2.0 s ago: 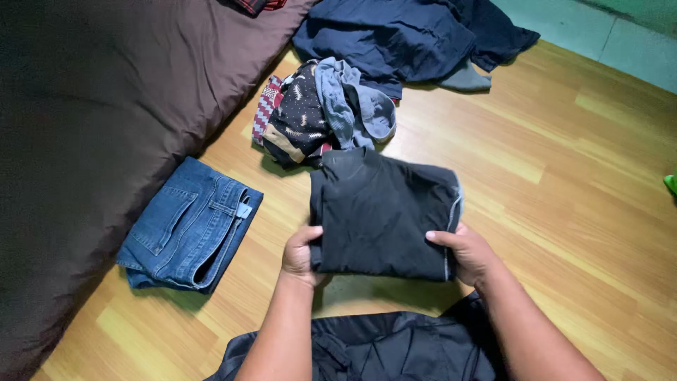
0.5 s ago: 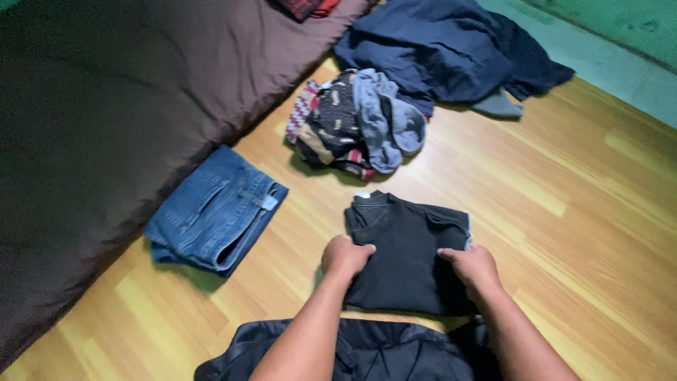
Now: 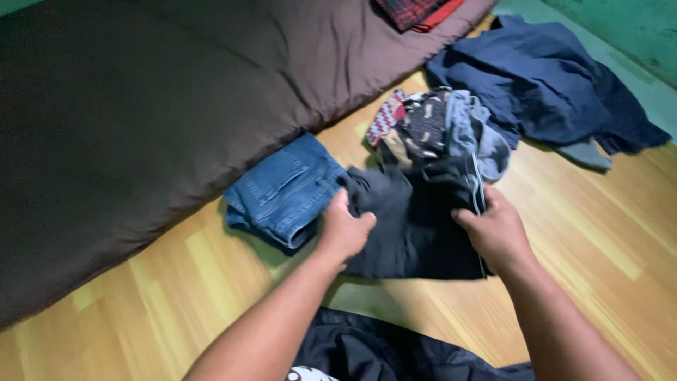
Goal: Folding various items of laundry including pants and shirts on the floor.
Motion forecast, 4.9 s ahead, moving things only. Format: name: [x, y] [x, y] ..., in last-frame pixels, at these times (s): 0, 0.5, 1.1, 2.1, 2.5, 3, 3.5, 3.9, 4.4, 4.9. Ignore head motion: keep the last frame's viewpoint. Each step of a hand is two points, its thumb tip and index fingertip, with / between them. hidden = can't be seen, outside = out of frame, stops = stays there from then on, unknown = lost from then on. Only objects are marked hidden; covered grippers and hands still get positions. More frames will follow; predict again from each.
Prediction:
folded black pants with white piping: [415, 220] [280, 196] stops
black, red and tan patterned batik pants: [413, 129] [413, 129] [413, 129] [416, 132] [408, 160] [405, 179] [406, 181] [406, 181] [426, 191] [435, 245]
light blue underwear: [474, 132] [474, 132] [474, 132] [471, 144] [460, 179] [454, 201] [454, 207] [459, 196] [474, 155] [474, 155]
left hand: [372, 217]/[364, 197] [256, 210]/[242, 206] [345, 209]/[331, 169] [466, 208]/[458, 172] [432, 244]/[431, 215] [426, 266]/[427, 240] [432, 265]/[431, 249] [467, 207]/[466, 207] [434, 211]/[413, 156] [415, 235]/[408, 234]
right hand: [455, 212]/[458, 189] [346, 179]/[362, 152] [416, 266]/[430, 241] [465, 279]/[495, 255] [464, 279]/[495, 256] [464, 280]/[497, 256] [464, 281]/[494, 256] stops

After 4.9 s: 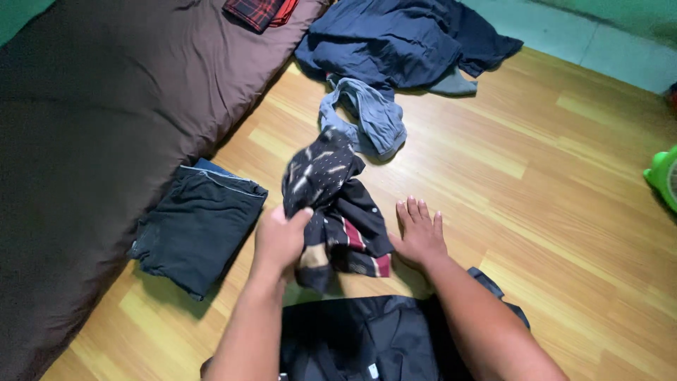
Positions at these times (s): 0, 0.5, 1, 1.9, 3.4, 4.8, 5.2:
black, red and tan patterned batik pants: [332, 212] [382, 256] [383, 254] [394, 243] [372, 233] [362, 243] [366, 259]
left hand: [309, 211]/[307, 212] [356, 240]/[360, 241] [361, 236]/[366, 231] [366, 259]/[344, 249] [362, 242]/[364, 237] [381, 253]/[391, 224] [370, 234]/[369, 238]
right hand: [387, 232]/[401, 198] [449, 246]/[420, 250] [430, 246]/[419, 234] [393, 292]/[398, 249] [439, 250]/[431, 239] [441, 260]/[427, 230] [438, 245]/[432, 250]

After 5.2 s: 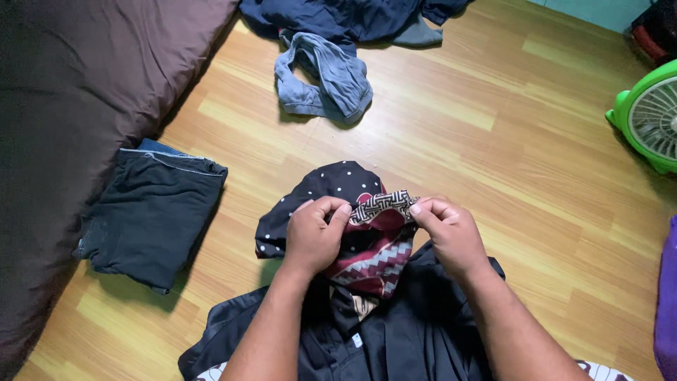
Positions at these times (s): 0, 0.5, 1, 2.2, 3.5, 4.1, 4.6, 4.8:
left hand: [346, 205]/[345, 209] [353, 214]/[351, 213] [359, 225]/[356, 216] [356, 227]/[357, 221] [368, 217]/[374, 222] [359, 205]/[380, 217] [331, 187]/[351, 180] [325, 187]/[315, 162]
right hand: [416, 210]/[409, 215] [413, 210]/[412, 202] [416, 212]/[416, 209] [423, 206]/[415, 203] [395, 253]/[371, 245] [397, 232]/[386, 210] [422, 211]/[420, 201] [423, 224]/[426, 219]

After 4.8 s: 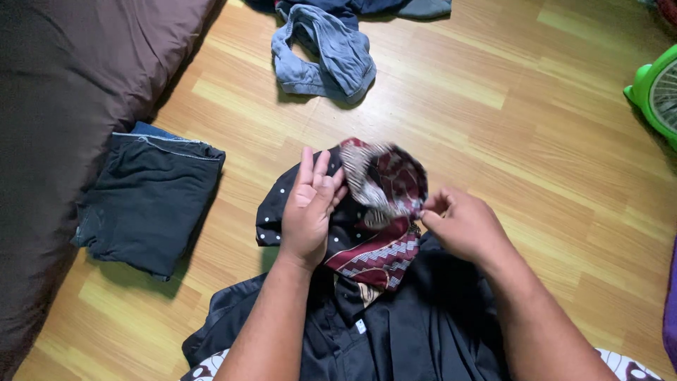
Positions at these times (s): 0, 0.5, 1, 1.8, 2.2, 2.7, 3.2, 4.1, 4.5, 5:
black, red and tan patterned batik pants: [349, 217] [345, 211] [346, 214] [342, 205] [334, 207] [333, 208] [338, 209] [332, 214] [392, 208] [409, 202]
left hand: [324, 175]/[313, 149] [378, 234]/[392, 207] [331, 182]/[326, 179] [347, 196]/[312, 143] [389, 234]/[379, 202] [375, 222]/[376, 209] [371, 224]/[376, 208] [394, 240]/[397, 234] [304, 174]/[303, 171] [336, 206]/[320, 192]
right hand: [426, 212]/[430, 207] [431, 217]/[428, 201] [411, 219]/[414, 223] [422, 227]/[423, 223] [420, 226]/[418, 218] [419, 223]/[409, 198] [423, 212]/[419, 184] [409, 232]/[397, 199] [471, 184]/[461, 162] [493, 169]/[490, 147]

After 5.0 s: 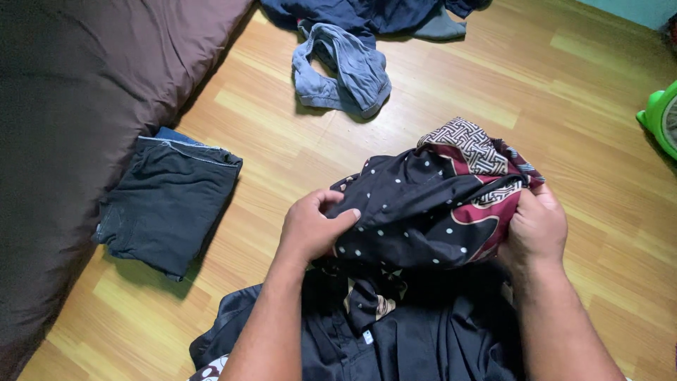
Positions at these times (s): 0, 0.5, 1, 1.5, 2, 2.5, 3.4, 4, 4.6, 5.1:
black, red and tan patterned batik pants: [423, 212] [412, 207] [393, 211] [405, 215] [412, 209] [403, 201] [425, 200] [426, 200] [420, 209] [421, 210]
left hand: [352, 212]/[336, 197] [335, 193]/[330, 197] [328, 200]/[309, 182] [327, 221]/[301, 210] [332, 220]/[311, 214] [317, 193]/[311, 187] [376, 221]/[377, 185] [399, 241]/[404, 231] [365, 200]/[363, 188] [370, 201]/[376, 194]
right hand: [508, 182]/[506, 161] [497, 191]/[513, 159] [402, 245]/[406, 219] [503, 186]/[503, 181] [504, 183]/[536, 174] [436, 215]/[447, 204] [431, 222]/[420, 219] [484, 185]/[495, 171] [458, 211]/[449, 201] [485, 190]/[487, 179]

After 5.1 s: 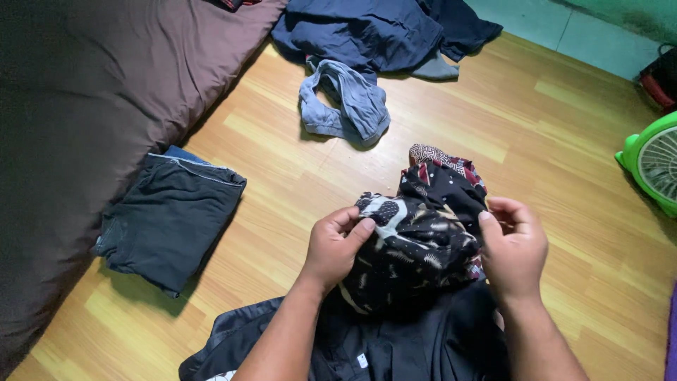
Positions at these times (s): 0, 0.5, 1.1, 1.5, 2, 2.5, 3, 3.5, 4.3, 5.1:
black, red and tan patterned batik pants: [420, 233] [422, 228] [426, 235] [427, 237] [406, 239] [382, 236] [374, 246] [424, 151] [413, 204] [420, 200]
left hand: [371, 222]/[377, 216] [385, 261]/[411, 244] [370, 250]/[362, 211] [373, 267]/[372, 244] [316, 212]/[316, 199] [276, 193]/[278, 171] [258, 196]/[256, 160] [149, 189]/[125, 161] [262, 193]/[241, 166] [261, 203]/[245, 178]
right hand: [480, 217]/[481, 206] [456, 238]/[450, 228] [512, 236]/[510, 230] [510, 236]/[504, 229] [474, 274]/[464, 270] [421, 278]/[416, 254] [433, 244]/[456, 220] [565, 193]/[591, 178] [450, 242]/[471, 233] [509, 231]/[515, 221]

